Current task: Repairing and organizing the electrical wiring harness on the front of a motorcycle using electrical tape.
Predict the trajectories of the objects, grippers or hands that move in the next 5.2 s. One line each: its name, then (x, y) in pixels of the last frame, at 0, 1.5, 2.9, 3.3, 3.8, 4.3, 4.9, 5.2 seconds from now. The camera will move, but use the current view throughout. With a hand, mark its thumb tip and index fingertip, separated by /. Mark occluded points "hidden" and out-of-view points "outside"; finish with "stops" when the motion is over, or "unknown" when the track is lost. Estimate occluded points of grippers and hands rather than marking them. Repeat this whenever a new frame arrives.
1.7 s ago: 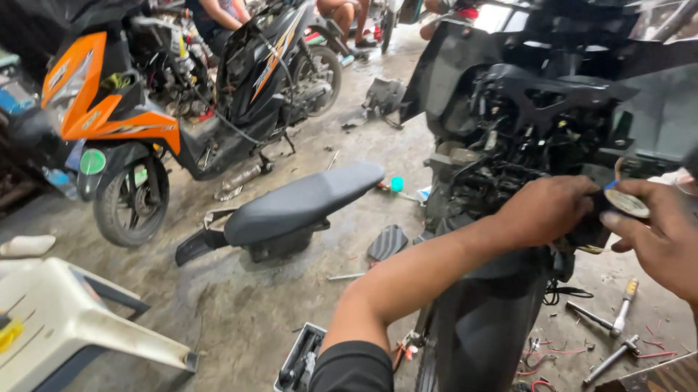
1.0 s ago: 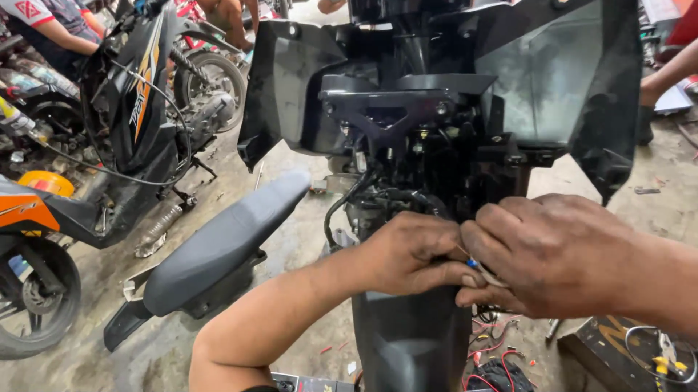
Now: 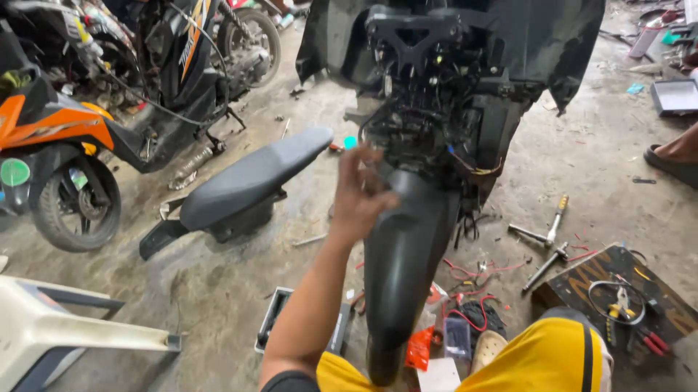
black taped wiring harness with blue-tipped copper lead: (436, 158) (432, 132) (418, 134) (410, 141) (399, 142) (423, 132) (422, 140) (418, 140)
left hand: (403, 202)/(370, 152) (417, 146)/(416, 118) (399, 112)/(401, 102) (406, 130)/(397, 119) (391, 128)/(382, 120) (407, 120)/(409, 113) (411, 180)/(408, 144) (399, 172)/(402, 141)

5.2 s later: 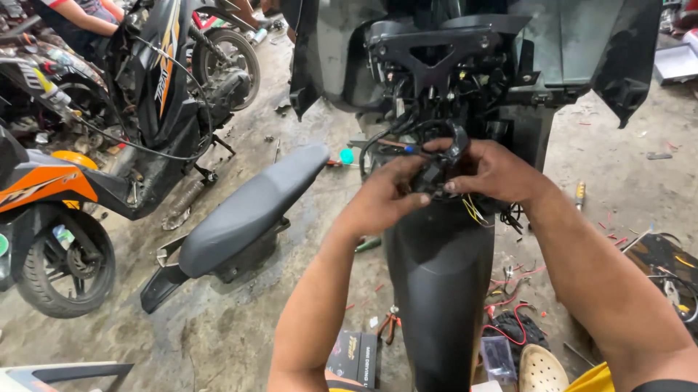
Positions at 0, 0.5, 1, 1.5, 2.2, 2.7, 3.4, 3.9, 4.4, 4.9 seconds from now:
black taped wiring harness with blue-tipped copper lead: (445, 158) (454, 148) (459, 144) (454, 134) (448, 137) (456, 140) (457, 138) (459, 134) (455, 135) (453, 139)
left hand: (431, 198)/(428, 162) (439, 188)/(448, 142) (444, 155)/(446, 139) (429, 166)/(436, 126) (433, 179)/(427, 146) (450, 178)/(441, 127) (449, 163)/(446, 123) (442, 170)/(435, 114) (411, 140)/(419, 119) (416, 122)/(427, 110)
right hand: (443, 191)/(428, 150) (450, 184)/(448, 129) (455, 171)/(471, 108) (453, 147)/(470, 127) (444, 146)/(444, 130) (457, 154)/(449, 137) (440, 163)/(451, 134) (440, 164)/(467, 133) (439, 158)/(459, 126) (428, 162)/(449, 126)

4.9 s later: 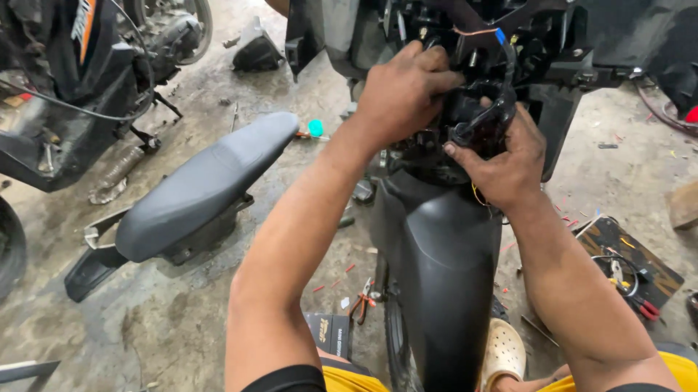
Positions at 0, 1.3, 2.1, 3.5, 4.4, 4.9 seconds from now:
black taped wiring harness with blue-tipped copper lead: (485, 118) (470, 110) (464, 115) (465, 110) (459, 118) (464, 117)
left hand: (443, 94)/(458, 80) (450, 135)/(441, 98) (454, 143)/(442, 103) (451, 138)/(447, 98) (443, 144)/(456, 77) (447, 135)/(452, 89)
right hand: (450, 143)/(483, 102) (444, 144)/(470, 125) (474, 121)/(485, 130) (474, 107)/(477, 112) (462, 153)/(467, 130) (487, 144)/(487, 124)

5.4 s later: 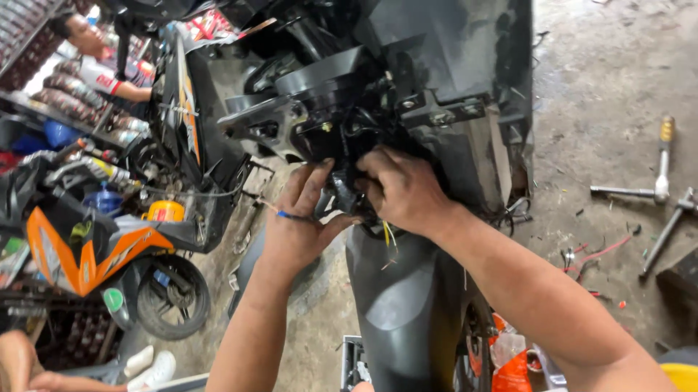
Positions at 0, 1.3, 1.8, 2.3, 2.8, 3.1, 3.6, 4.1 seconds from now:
black taped wiring harness with blue-tipped copper lead: (345, 189) (368, 184) (361, 192) (355, 190) (354, 185) (343, 195) (363, 182) (345, 200)
left hand: (357, 215)/(331, 162) (322, 190)/(314, 166) (311, 201)/(304, 178) (307, 199)/(295, 178) (304, 189)/(298, 160) (313, 226)/(287, 156) (371, 218)/(339, 188) (361, 220)/(332, 187)
right hand: (366, 177)/(356, 164) (380, 193)/(400, 164) (375, 203)/(385, 192) (368, 210)/(382, 175) (360, 199)/(379, 172) (347, 213)/(353, 164) (379, 205)/(372, 156) (366, 263)/(358, 196)

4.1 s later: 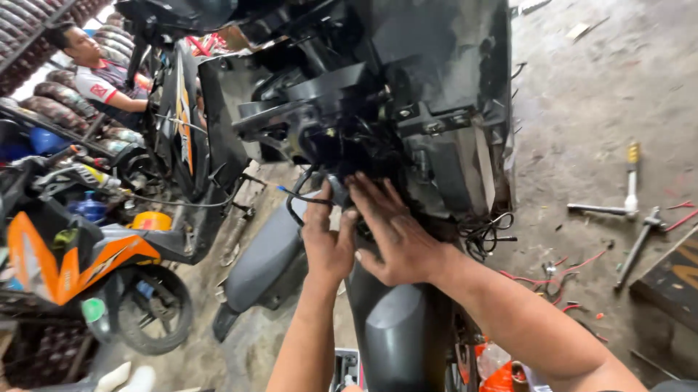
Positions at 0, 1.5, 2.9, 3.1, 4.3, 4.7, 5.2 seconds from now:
black taped wiring harness with blue-tipped copper lead: (339, 191) (351, 170) (387, 159) (431, 144) (354, 165) (347, 171) (336, 176)
left hand: (353, 211)/(327, 179) (352, 190)/(340, 158) (405, 207)/(374, 139) (388, 205)/(385, 152) (358, 185)/(336, 189) (357, 186)/(335, 194) (348, 194)/(328, 209)
right hand: (357, 249)/(351, 185) (377, 175)/(370, 134) unknown

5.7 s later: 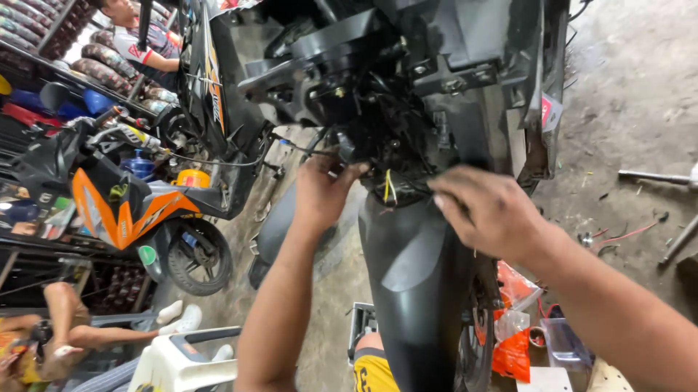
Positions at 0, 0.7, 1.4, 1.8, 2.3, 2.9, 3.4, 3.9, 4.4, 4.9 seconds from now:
black taped wiring harness with blue-tipped copper lead: (352, 145) (354, 146) (361, 150) (377, 138) (386, 136) (397, 133) (401, 131) (372, 133) (361, 137) (358, 146)
left hand: (360, 165)/(345, 170) (367, 171)/(349, 169) (358, 163)/(336, 156) (372, 167)/(347, 149) (362, 174)/(356, 157) (367, 158)/(357, 136) (364, 144)/(361, 132) (369, 148)/(358, 132) (367, 150)/(343, 126) (357, 154)/(347, 135)
right hand: (433, 194)/(429, 185) (390, 173)/(380, 167) (392, 178)/(379, 151) (409, 152)/(411, 135) unknown

